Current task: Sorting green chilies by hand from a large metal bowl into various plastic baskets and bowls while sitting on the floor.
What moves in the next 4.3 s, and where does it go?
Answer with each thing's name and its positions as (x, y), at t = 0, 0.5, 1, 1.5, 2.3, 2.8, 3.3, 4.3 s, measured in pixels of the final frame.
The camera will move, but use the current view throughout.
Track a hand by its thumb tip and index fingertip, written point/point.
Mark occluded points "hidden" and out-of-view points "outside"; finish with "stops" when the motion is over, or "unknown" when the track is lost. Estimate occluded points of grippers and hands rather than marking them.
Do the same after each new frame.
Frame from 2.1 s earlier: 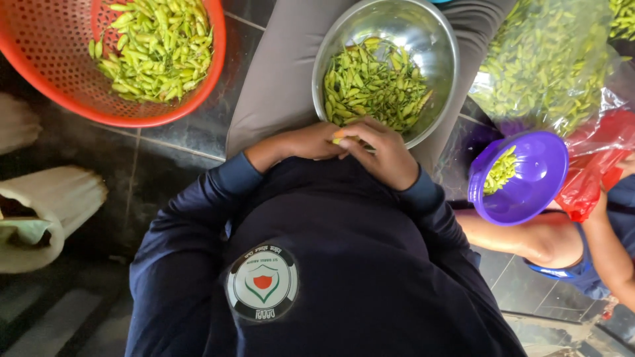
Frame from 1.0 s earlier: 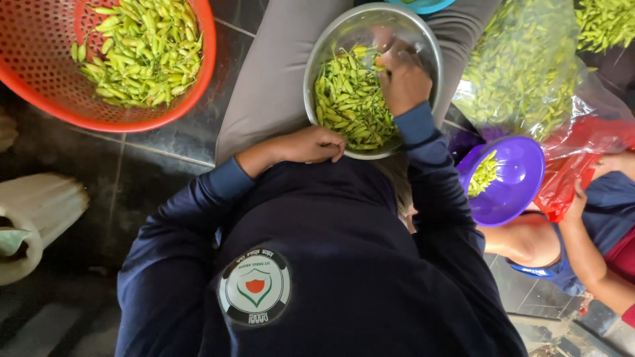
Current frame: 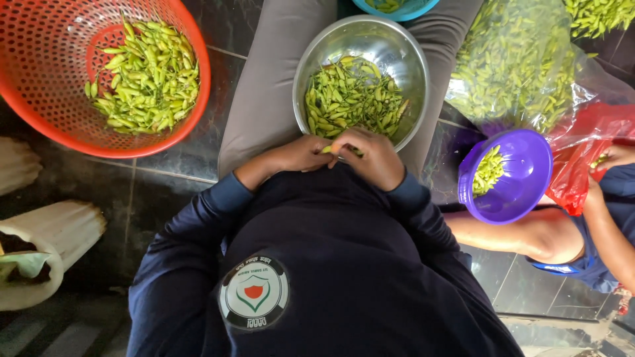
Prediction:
right hand: (336, 150)/(334, 150) (334, 151)/(345, 149) (353, 95)/(345, 83) (354, 97)/(350, 83) (347, 107)/(343, 106) (357, 105)/(355, 99) (341, 138)/(344, 129) (362, 89)/(363, 70)

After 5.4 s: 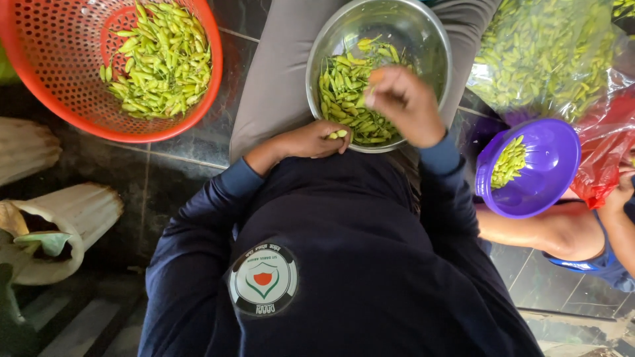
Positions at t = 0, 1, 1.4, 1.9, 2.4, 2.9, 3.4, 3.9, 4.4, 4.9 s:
small bunch of green chilies: (337, 134) (336, 139) (337, 141) (335, 135) (336, 134) (336, 135) (337, 135) (341, 134) (392, 25) hidden
left hand: (338, 146)/(339, 153) (344, 147)/(331, 159) (344, 149)/(330, 161) (347, 145)/(334, 156) (348, 141)/(331, 156) (342, 146)/(333, 154) (346, 147)/(335, 157) (344, 150)/(342, 151) (348, 151)/(348, 152) (347, 143)/(351, 150)
right hand: (368, 98)/(372, 82) (336, 132)/(337, 124) (345, 130)/(351, 118) (337, 124)/(335, 122) (356, 97)/(366, 97) (346, 67)/(338, 58) (337, 128)/(332, 120) (331, 141)/(331, 130) (416, 38)/(413, 37) (410, 60)/(407, 72)

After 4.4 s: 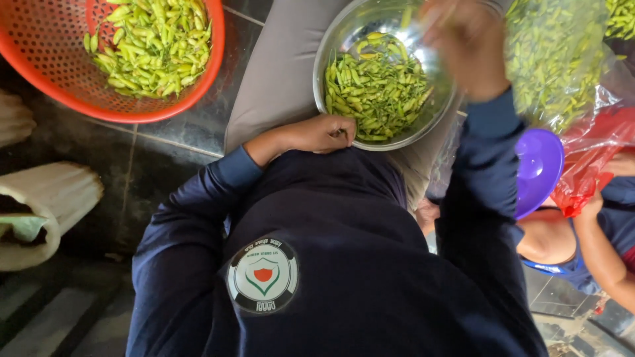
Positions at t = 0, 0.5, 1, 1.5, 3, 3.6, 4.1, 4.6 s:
small bunch of green chilies: hidden hidden hidden hidden hidden (385, 81) (346, 125) (343, 129)
left hand: (347, 144)/(346, 146) (346, 137)/(349, 144) (347, 136)/(340, 150) (346, 137)/(335, 152) (345, 138)/(343, 151) (344, 135)/(343, 150) (345, 138)/(348, 149) (351, 138)/(337, 153)
right hand: (429, 33)/(428, 31) (420, 56)/(417, 68) (343, 129)/(342, 124) (359, 121)/(367, 110) (453, 9)/(454, 17) (381, 87)/(385, 75) (352, 123)/(350, 114) (346, 131)/(354, 126)

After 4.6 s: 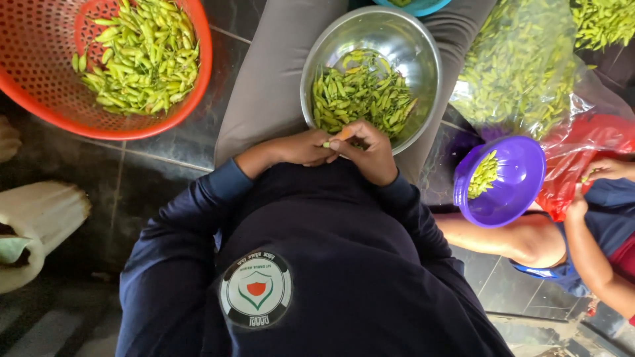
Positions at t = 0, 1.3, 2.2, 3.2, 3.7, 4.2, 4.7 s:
right hand: (331, 146)/(339, 140) (373, 118)/(387, 100) (343, 133)/(343, 119) (326, 142)/(325, 142) (334, 145)/(347, 147) (373, 113)/(369, 97) (369, 139)/(365, 128)

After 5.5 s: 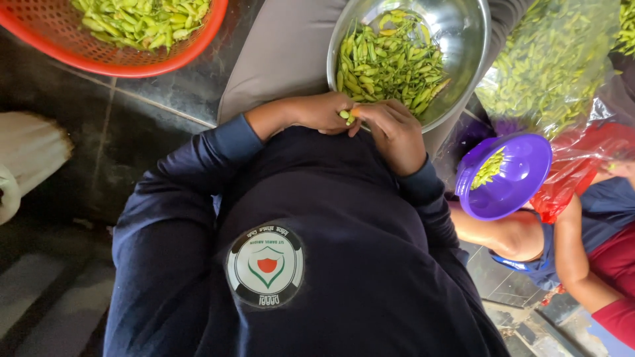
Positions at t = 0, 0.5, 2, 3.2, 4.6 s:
right hand: (365, 110)/(356, 105) (366, 114)/(373, 113) (430, 73)/(430, 68) (352, 115)/(354, 108) (429, 95)/(422, 79)

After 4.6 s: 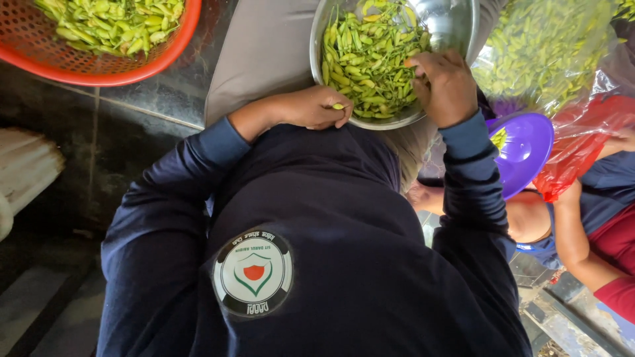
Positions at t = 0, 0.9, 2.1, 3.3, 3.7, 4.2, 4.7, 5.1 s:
right hand: (421, 80)/(412, 64) (424, 70)/(415, 49) (362, 100)/(362, 110) (415, 69)/(420, 47) (356, 104)/(362, 93) (338, 108)/(356, 105) (354, 108)/(371, 97) (352, 111)/(365, 106)

